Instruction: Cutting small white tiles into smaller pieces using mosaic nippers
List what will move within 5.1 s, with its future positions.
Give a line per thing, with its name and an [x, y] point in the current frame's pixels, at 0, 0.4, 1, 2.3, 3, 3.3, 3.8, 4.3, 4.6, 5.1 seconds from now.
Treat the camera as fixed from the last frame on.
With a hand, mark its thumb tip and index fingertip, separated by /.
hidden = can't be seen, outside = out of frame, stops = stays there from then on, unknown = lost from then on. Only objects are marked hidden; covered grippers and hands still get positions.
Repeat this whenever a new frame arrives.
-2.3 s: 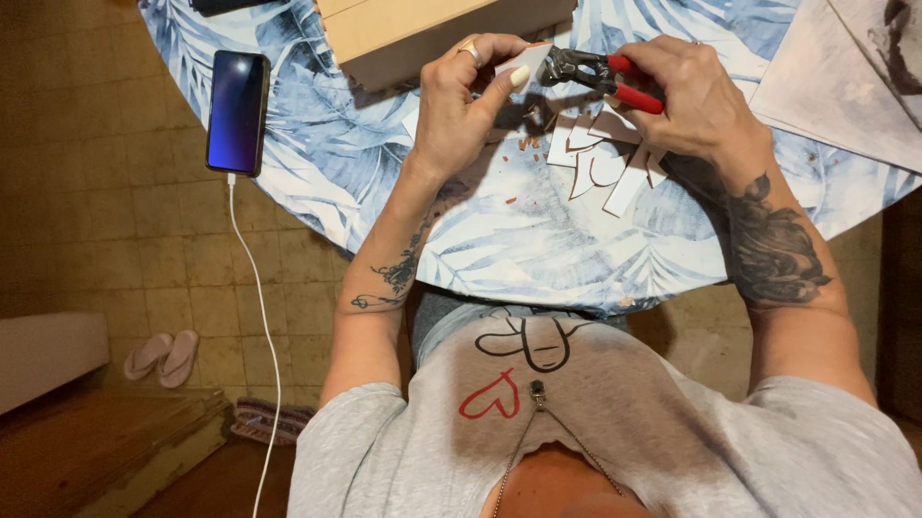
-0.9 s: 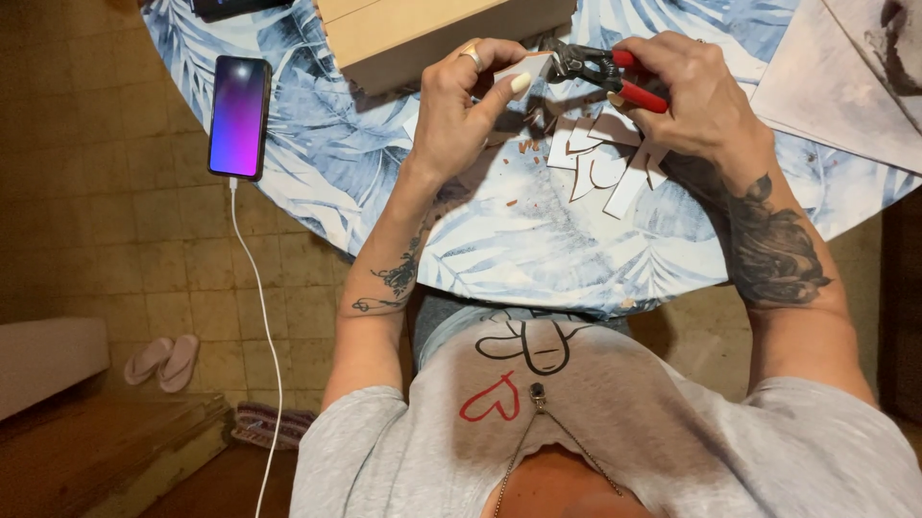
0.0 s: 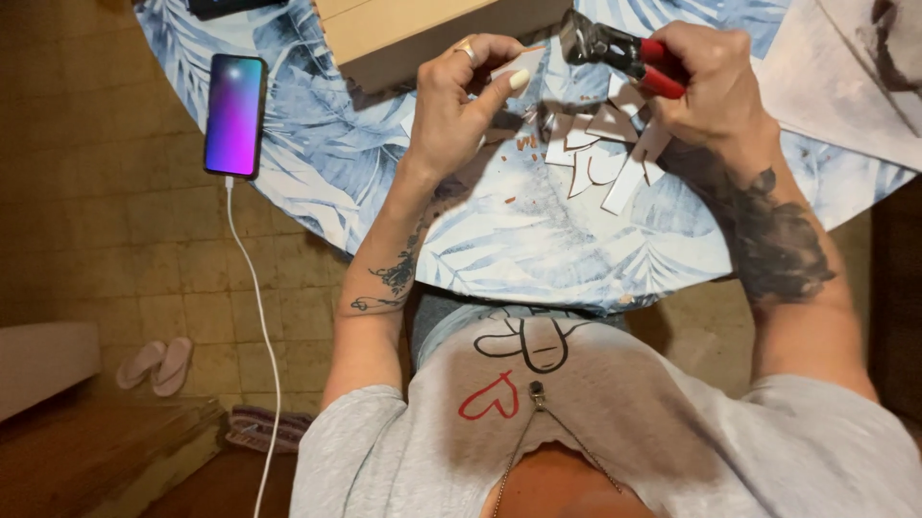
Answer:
red-handled mosaic nippers: [619, 53] [595, 74] [593, 79] [598, 80] [594, 84] [591, 85] [592, 89] [704, 56] [732, 141] [789, 179]
small angular white tile piece: [521, 69] [522, 71] [523, 76] [531, 81] [528, 75] [527, 75] [527, 76] [374, 128] [377, 140] [382, 136]
left hand: [524, 73]/[525, 60] [523, 71]/[526, 59] [525, 74]/[528, 61] [532, 80]/[531, 64] [525, 75]/[528, 57] [521, 74]/[525, 55] [525, 75]/[526, 57] [363, 136]/[361, 123] [373, 151]/[357, 122] [545, 156]/[543, 106]
right hand: [657, 84]/[655, 73] [630, 97]/[619, 59] [623, 103]/[613, 60] [638, 98]/[628, 72] [631, 113]/[612, 63] [627, 114]/[608, 64] [633, 106]/[620, 89] [670, 108]/[657, 71] [682, 178]/[679, 144] [729, 195]/[720, 165]

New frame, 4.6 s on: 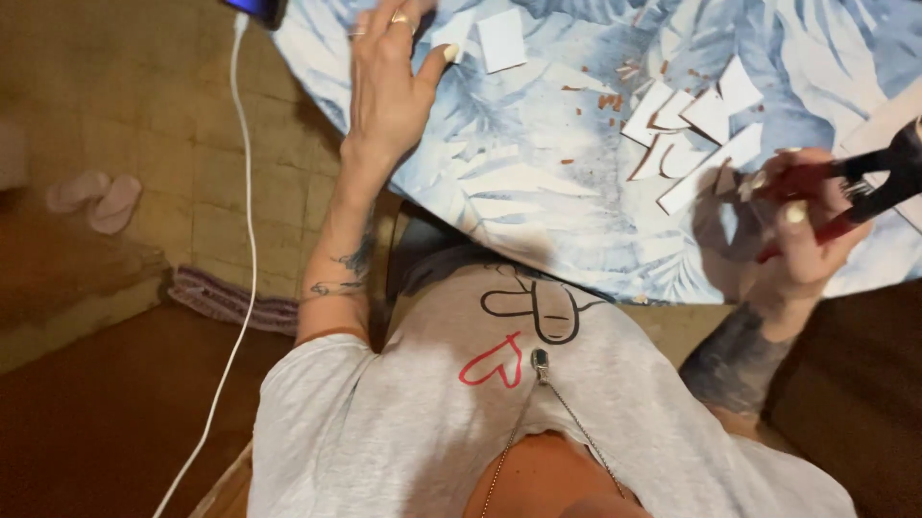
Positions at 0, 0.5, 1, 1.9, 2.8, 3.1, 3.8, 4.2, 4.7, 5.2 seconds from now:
red-handled mosaic nippers: [857, 184] [888, 243] [881, 222] [712, 111] [697, 110] [704, 94] [718, 101] [719, 102] [711, 106] [726, 102]
square white tile piece: [707, 115] [707, 115] [674, 111] [632, 57] [621, 72] [619, 59] [629, 61] [631, 64] [631, 67] [634, 77]
left hand: [448, 49]/[443, 5] [635, 124]/[661, 64] [682, 104]/[710, 81] [659, 67]/[654, 48] [644, 82]/[633, 66] [644, 70]/[636, 53] [660, 69]/[654, 55] [664, 72]/[654, 59] [667, 76]/[657, 62] [673, 87]/[662, 71]
right hand: [784, 205]/[789, 164] [817, 238]/[818, 201] [807, 229]/[807, 195] [748, 155]/[743, 100] [731, 136]/[736, 109] [735, 132]/[746, 80] [754, 147]/[746, 88] [749, 142]/[747, 89] [747, 149]/[745, 102] [739, 144]/[747, 94]

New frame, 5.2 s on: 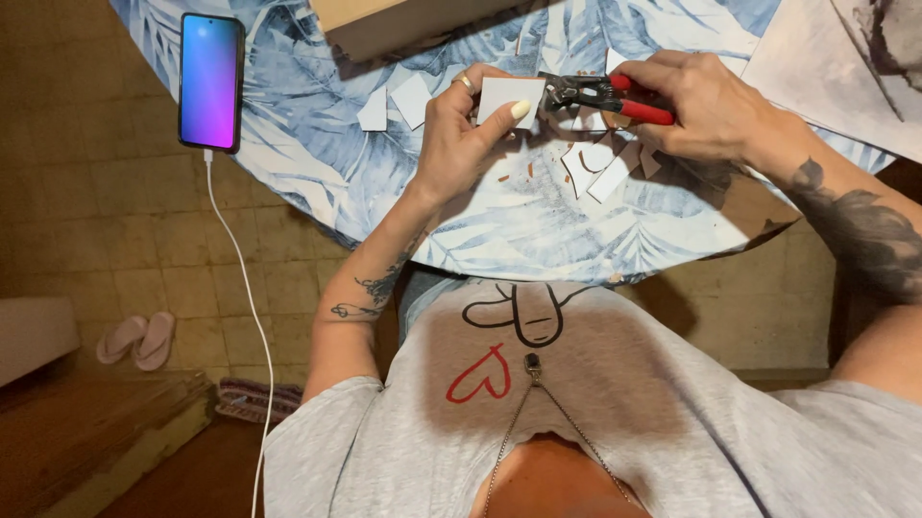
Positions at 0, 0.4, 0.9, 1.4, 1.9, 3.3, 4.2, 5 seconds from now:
square white tile piece: [510, 102] [511, 101] [512, 105] [508, 109] [504, 113] stops
right hand: [624, 125]/[617, 83] [631, 124]/[617, 81] [627, 125]/[618, 82] [639, 127]/[620, 88] [643, 120]/[636, 110] [627, 134]/[609, 80] [628, 129]/[604, 82] [635, 128]/[623, 108]

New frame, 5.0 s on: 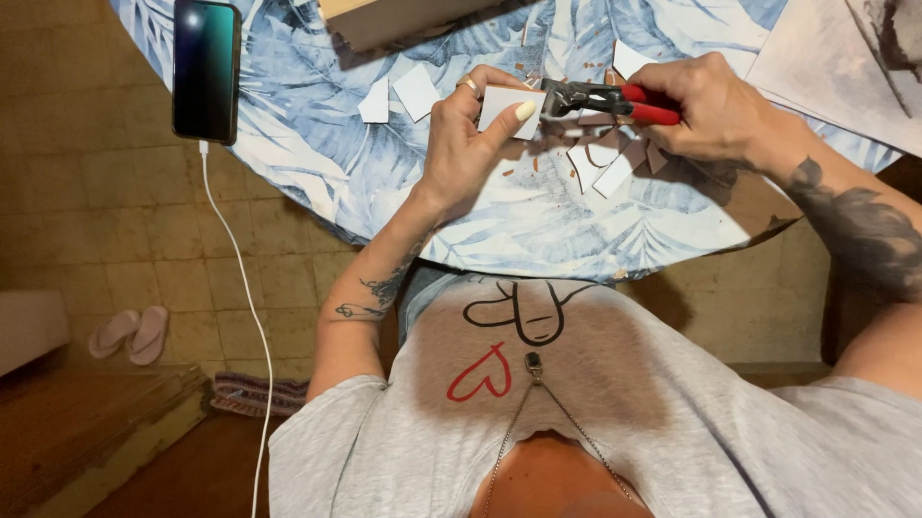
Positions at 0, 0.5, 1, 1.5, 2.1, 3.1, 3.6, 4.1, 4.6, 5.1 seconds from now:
red-handled mosaic nippers: [605, 101] [598, 107] [600, 107] [602, 105] [603, 109] [607, 114] [747, 166] [746, 172] [749, 151] [769, 147]
square white tile piece: [511, 112] [509, 98] [510, 102] [512, 97] [516, 88] [519, 95] [361, 137] stops
left hand: [530, 104]/[524, 95] [527, 102]/[515, 77] [528, 109]/[518, 84] [527, 104]/[523, 79] [539, 93]/[527, 69] [540, 100]/[528, 76] [345, 119]/[341, 103] [477, 187]/[445, 107] [548, 158]/[550, 119] [584, 117]/[592, 104]
right hand: [643, 122]/[631, 102] [637, 133]/[613, 80] [633, 135]/[609, 78] [634, 120]/[626, 107] [638, 139]/[612, 83] [652, 128]/[639, 110] [696, 181]/[696, 154] [693, 189]/[697, 163] [693, 184]/[694, 145] [713, 168]/[706, 136]

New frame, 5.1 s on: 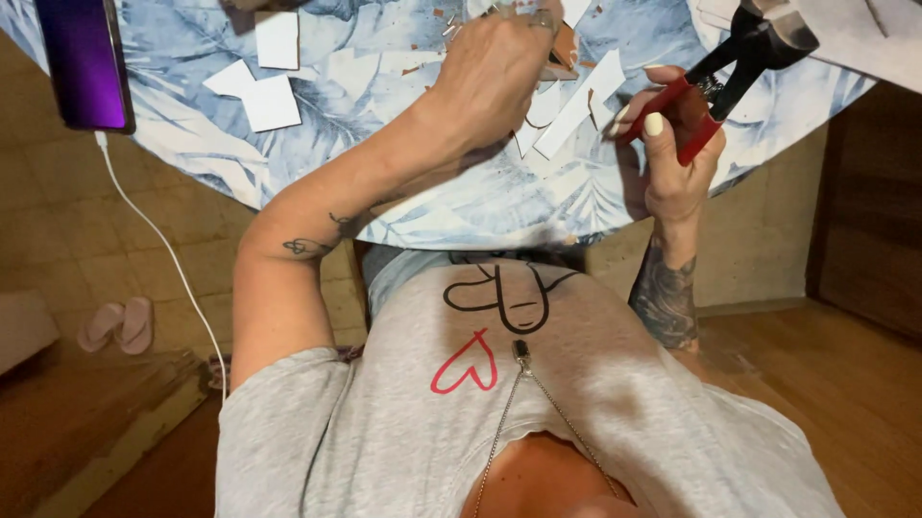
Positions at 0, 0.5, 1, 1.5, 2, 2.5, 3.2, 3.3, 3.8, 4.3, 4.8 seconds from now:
red-handled mosaic nippers: [716, 83] [607, 87] [534, 86] [533, 77] [537, 68] [540, 63] [542, 50] [542, 47] [542, 54] [546, 62] [549, 52]
curved triangular white tile piece: [549, 66] [456, 55] [430, 57] [427, 59] [432, 53] [436, 57] [422, 39] [428, 42] [440, 51] [443, 59] [447, 55]
left hand: [519, 63]/[526, 47] [460, 80]/[447, 62] [425, 83]/[412, 52] [419, 80]/[409, 54] [427, 72]/[417, 53] [435, 78]/[424, 64] [417, 61]/[413, 45] [419, 64]/[416, 45] [431, 72]/[426, 47] [434, 77]/[428, 51] [439, 75]/[434, 49]
right hand: [654, 115]/[649, 75] [613, 125]/[610, 86] [594, 110]/[564, 57] [590, 105]/[558, 48] [592, 94]/[565, 40] [600, 92]/[588, 43] [599, 84]/[585, 29] [598, 85]/[583, 28] [591, 92]/[574, 30] [594, 97]/[587, 64] [591, 96]/[578, 26]

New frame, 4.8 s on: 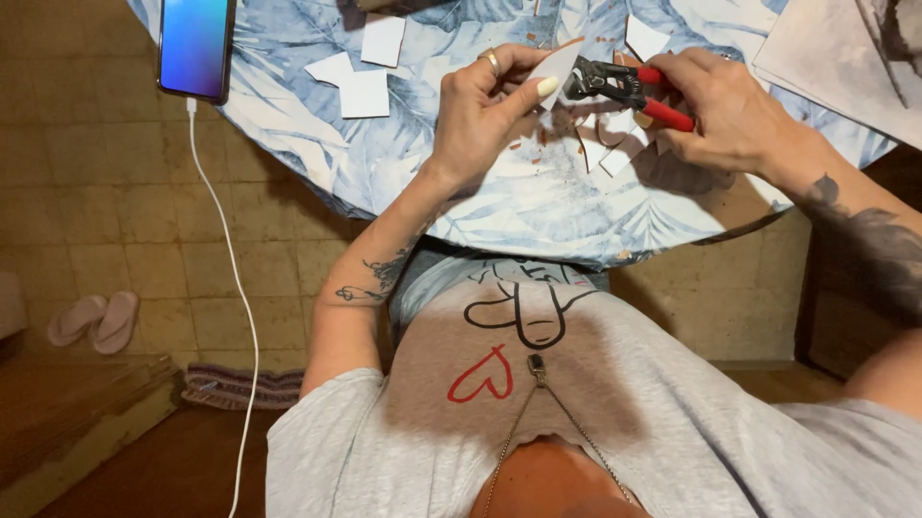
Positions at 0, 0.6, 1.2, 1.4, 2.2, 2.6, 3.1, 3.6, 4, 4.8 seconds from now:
red-handled mosaic nippers: [625, 86] [623, 88] [629, 96] [626, 94] [626, 94] [626, 97] [626, 93] [627, 93] [634, 99] [628, 107]
curved triangular white tile piece: [555, 70] [551, 77] [553, 86] [551, 88] [550, 92] [547, 92] [545, 95] [548, 101] stops
left hand: [553, 83]/[552, 60] [547, 88]/[548, 67] [551, 94]/[549, 80] [547, 94]/[551, 84] [549, 98]/[551, 87] [548, 101]/[550, 86] [544, 103]/[550, 92] [545, 108]/[553, 91] [549, 112]/[557, 95] [552, 112]/[558, 95]
right hand: [659, 127]/[653, 68] [656, 127]/[651, 76] [667, 127]/[660, 88] [664, 130]/[651, 79] [664, 133]/[648, 80] [665, 130]/[652, 91] [661, 134]/[647, 75] [662, 134]/[648, 73] [663, 124]/[663, 117] [653, 143]/[643, 88]

